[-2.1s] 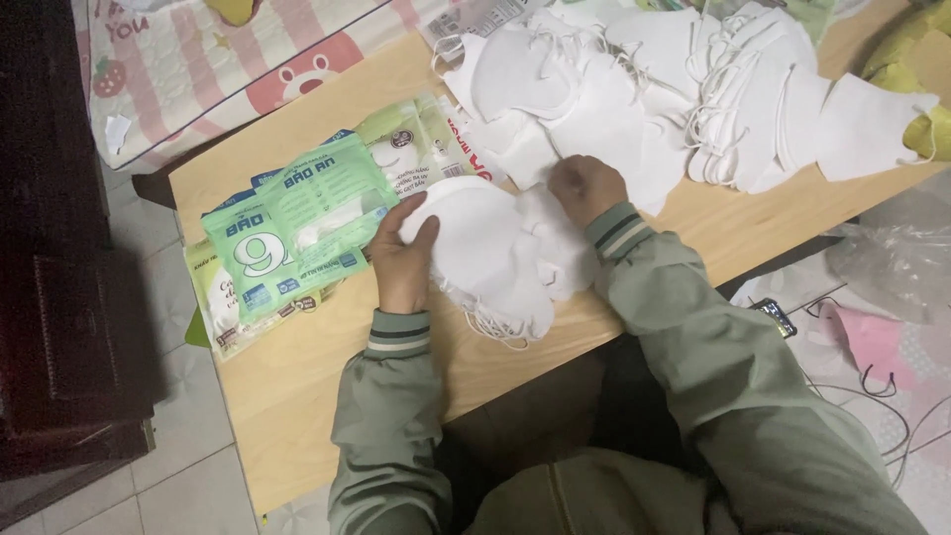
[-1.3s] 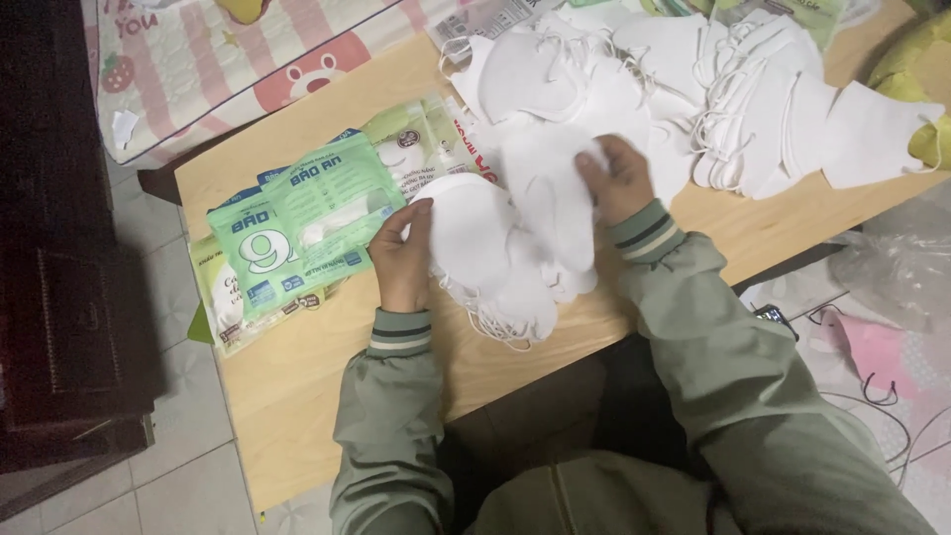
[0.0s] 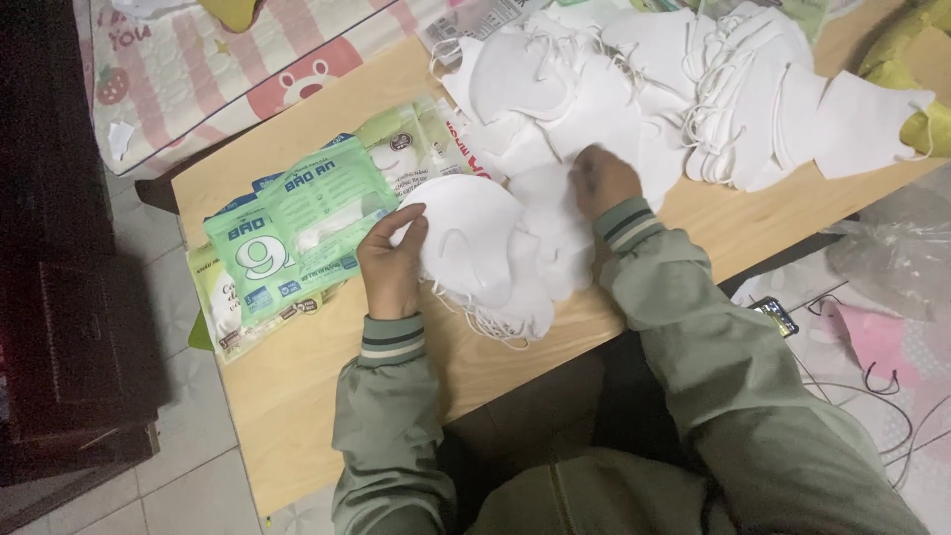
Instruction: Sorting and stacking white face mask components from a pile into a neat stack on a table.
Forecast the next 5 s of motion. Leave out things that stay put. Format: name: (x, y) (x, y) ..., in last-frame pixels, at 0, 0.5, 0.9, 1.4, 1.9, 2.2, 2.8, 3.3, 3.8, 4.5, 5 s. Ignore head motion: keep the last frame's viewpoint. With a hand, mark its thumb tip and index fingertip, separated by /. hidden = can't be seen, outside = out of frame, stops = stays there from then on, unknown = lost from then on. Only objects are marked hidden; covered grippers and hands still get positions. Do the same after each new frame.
stack of white face masks: (467, 247) (480, 265) (490, 261) (500, 265) (490, 260) (497, 274) (493, 258) (497, 257) (470, 242) (467, 245) (483, 256)
white face mask: (553, 220) (512, 217) (487, 247) hidden hidden hidden hidden hidden hidden hidden hidden
white face mask: hidden hidden hidden (551, 235) (560, 191) (508, 238) (492, 242) (497, 242) hidden hidden hidden
white face mask: hidden hidden hidden hidden hidden hidden hidden hidden (554, 218) (544, 196) (477, 240)
left hand: (420, 219)/(414, 205) (430, 211)/(432, 207) (436, 220)/(432, 219) (458, 230)/(450, 228) (437, 224)/(435, 221) (442, 228)/(447, 223) (423, 219)/(432, 215) (430, 219)/(442, 215) (401, 218)/(407, 213) (407, 220)/(413, 212) (437, 230)/(429, 219)
right hand: (580, 169)/(579, 162) (552, 175)/(550, 166) (542, 174)/(537, 178) (562, 212)/(564, 195) (589, 145)/(586, 139) (531, 187)/(528, 179) (534, 193)/(533, 186) (530, 187)/(527, 178) (564, 199)/(572, 173) (567, 177)/(571, 160) (489, 224)/(503, 196)

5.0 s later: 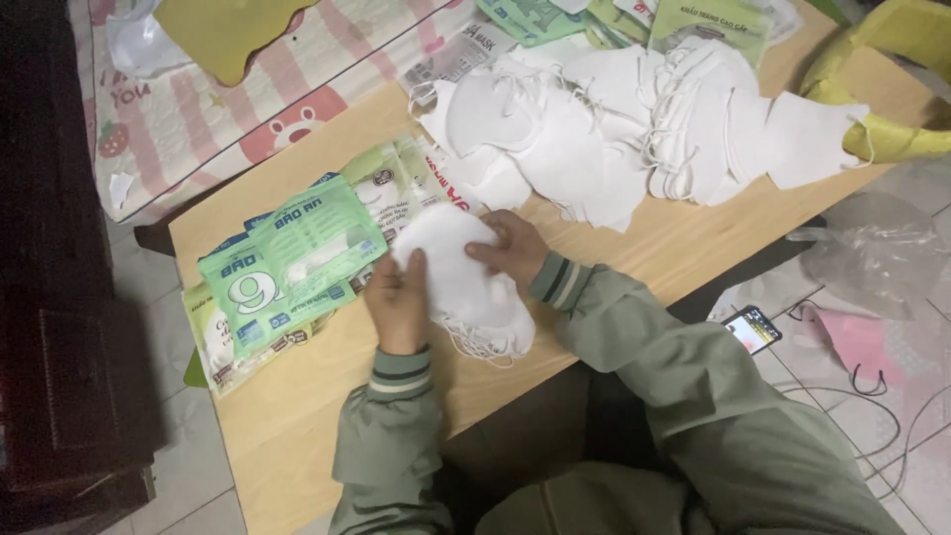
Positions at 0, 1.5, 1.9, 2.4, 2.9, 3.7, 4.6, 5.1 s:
stack of white face masks: (461, 279) (436, 297) (433, 301) (430, 297) (431, 296) (438, 302) (434, 299) (443, 300)
white face mask: hidden (524, 221) (480, 256) (430, 291) hidden hidden hidden hidden
white face mask: hidden hidden hidden hidden (509, 227) (434, 297) hidden hidden
white face mask: hidden hidden hidden hidden hidden (504, 224) (499, 211) (439, 289)
left hand: (414, 257)/(406, 248) (398, 291)/(405, 274) (395, 286)/(396, 271) (400, 289)/(361, 264) (400, 291)/(391, 276) (415, 292)/(377, 268) (399, 292)/(392, 280) (407, 289)/(392, 280)
right hand: (465, 249)/(477, 222) (546, 190)/(545, 174) (498, 212)/(499, 199) (491, 208)/(488, 196) (529, 214)/(531, 197) (433, 283)/(439, 242) (515, 185)/(520, 170) (445, 268)/(459, 249)

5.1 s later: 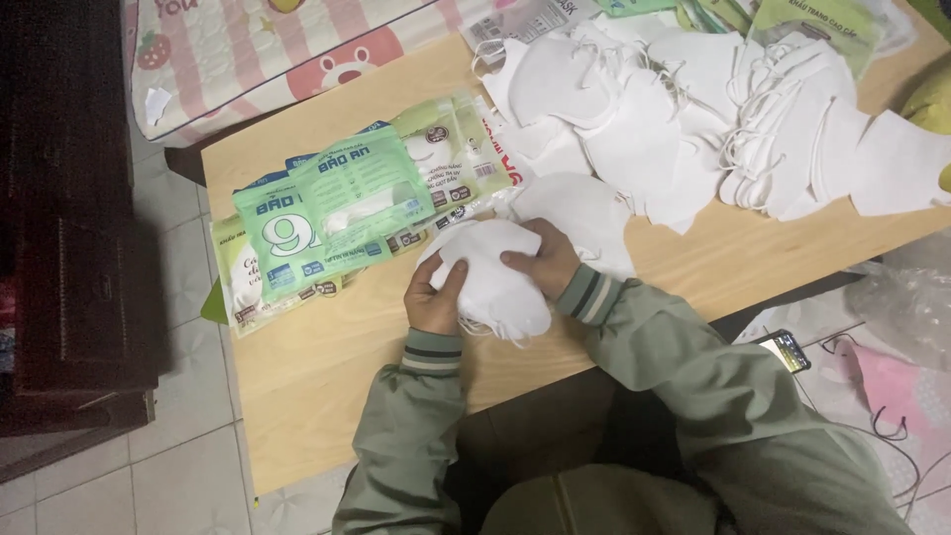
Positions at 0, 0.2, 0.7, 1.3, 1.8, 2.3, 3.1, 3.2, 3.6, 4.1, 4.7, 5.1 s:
white face mask: hidden hidden (570, 221) (522, 253) (501, 275) hidden hidden hidden hidden hidden hidden hidden
white face mask: hidden hidden hidden hidden hidden (568, 219) (556, 202) (536, 219) (492, 265) hidden hidden hidden
white face mask: hidden hidden hidden hidden hidden hidden hidden hidden hidden (567, 225) (510, 253) (491, 272)
left hand: (459, 264)/(443, 253) (457, 268)/(447, 259) (461, 266)/(459, 262) (459, 266)/(461, 267) (470, 269)/(466, 260) (456, 267)/(456, 253) (449, 264)/(445, 251) (450, 261)/(446, 249) (455, 265)/(451, 254) (459, 266)/(450, 252) (445, 259)/(449, 250) (460, 262)/(435, 244)
right hand: (502, 250)/(517, 231) (496, 254)/(505, 231) (588, 209)/(600, 178) (525, 240)/(541, 206) (499, 259)/(513, 219) (582, 211)/(606, 164) (584, 183)/(594, 174) (563, 200)/(579, 198) (516, 245)/(525, 224) (586, 220)/(595, 196) (528, 242)/(535, 219) (560, 203)/(554, 191)

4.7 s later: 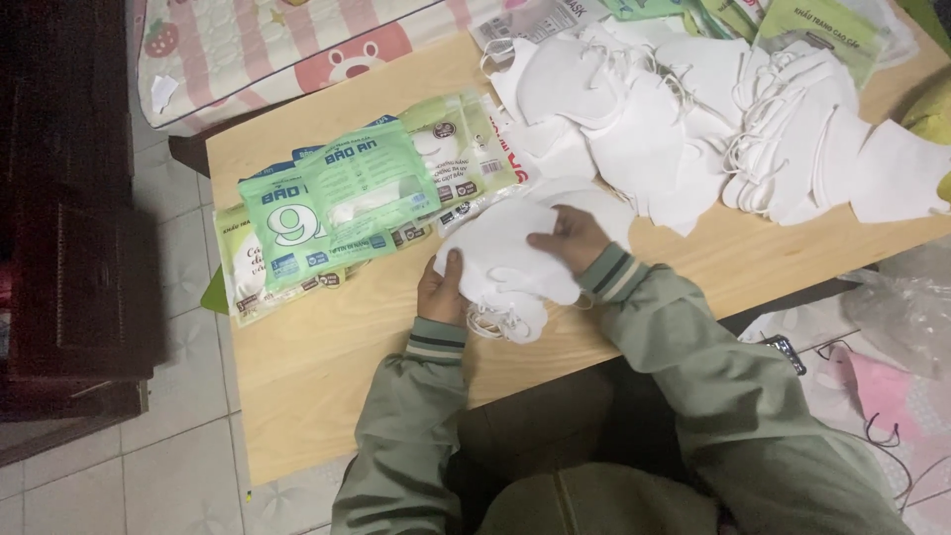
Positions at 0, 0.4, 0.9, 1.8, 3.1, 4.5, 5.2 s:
white face mask: (514, 250) (494, 268) hidden hidden hidden hidden hidden
white face mask: hidden hidden (576, 227) (547, 259) (501, 277) hidden hidden
left hand: (450, 254)/(454, 245) (465, 256)/(440, 238) (471, 267)/(468, 252) (461, 253)/(462, 249) stops
right hand: (533, 239)/(540, 217) (566, 202)/(560, 190) (595, 219)/(612, 195) (544, 239)/(553, 214) (597, 221)/(607, 201) (611, 191)/(622, 166) (608, 175)/(609, 164)

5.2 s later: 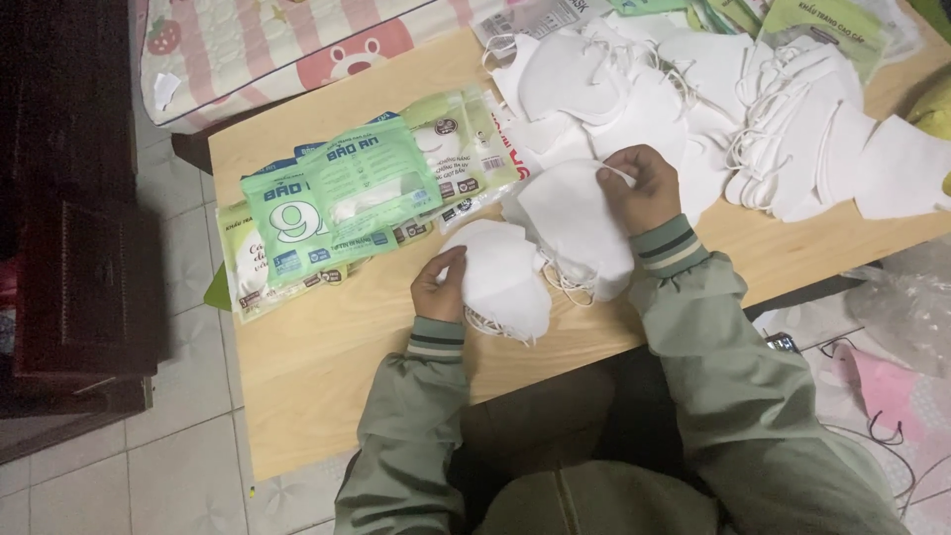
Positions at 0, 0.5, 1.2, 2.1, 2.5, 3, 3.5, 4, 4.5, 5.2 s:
white face mask: (576, 220) (514, 266) hidden hidden hidden hidden hidden hidden hidden hidden
white face mask: hidden hidden (574, 226) (512, 277) hidden hidden hidden hidden hidden hidden
white face mask: hidden hidden hidden hidden (574, 229) (576, 227) (583, 207) (513, 272) hidden hidden
white face mask: hidden hidden hidden hidden hidden hidden hidden hidden (578, 229) (552, 243)
right hand: (606, 172)/(608, 161) (536, 217)/(538, 207) (600, 216)/(607, 193) (522, 246)/(526, 210) (593, 220)/(601, 190) (602, 207)/(604, 191) (607, 180)/(616, 162) (521, 244)/(528, 215) (594, 218)/(605, 183) (552, 222)/(559, 201)

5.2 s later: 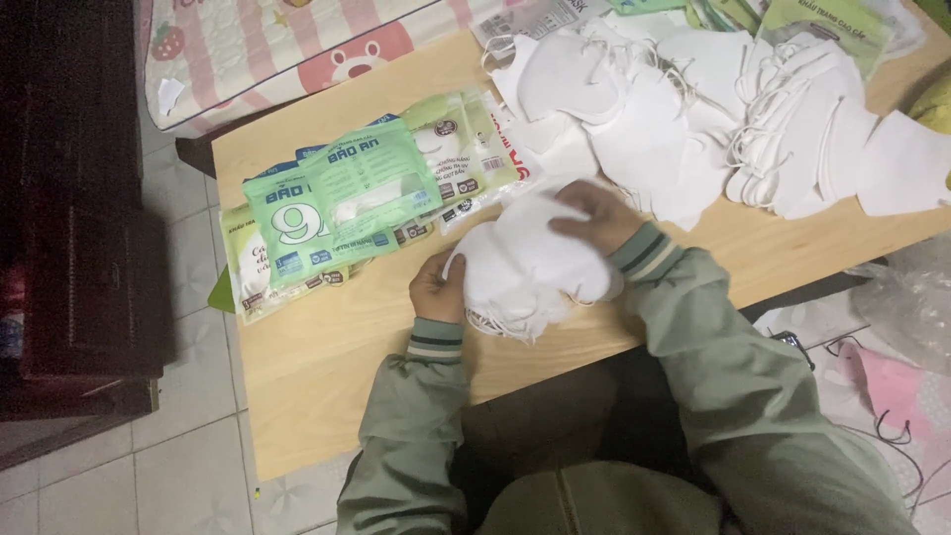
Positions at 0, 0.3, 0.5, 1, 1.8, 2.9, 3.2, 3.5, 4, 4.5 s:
stack of white face masks: (502, 282) (513, 280) (514, 282) (470, 260) (476, 268) (486, 274) (486, 275) (485, 274) (501, 283) (492, 277)
white face mask: (550, 244) (519, 268) (514, 270) hidden hidden hidden hidden hidden hidden hidden
white face mask: hidden hidden hidden (573, 235) (559, 237) (486, 271) hidden hidden hidden hidden
white face mask: hidden hidden hidden hidden hidden (572, 237) (580, 231) (581, 218) (504, 275) (492, 274)
left hand: (455, 257)/(456, 251) (460, 256)/(462, 246) (471, 259)/(471, 248) (409, 251)/(411, 241) (433, 253)/(423, 227) (444, 257)/(439, 240) (441, 256)/(439, 241) (441, 254)/(439, 240) (461, 252)/(454, 237) (451, 258)/(448, 239)
right hand: (550, 223)/(556, 202) (513, 247)/(521, 225) (502, 258)/(511, 232) (586, 223)/(594, 194) (582, 190)/(582, 184) (592, 225)/(594, 201) (597, 203)/(603, 184) (596, 191)/(600, 176) (508, 250)/(511, 241) (558, 208)/(563, 194)

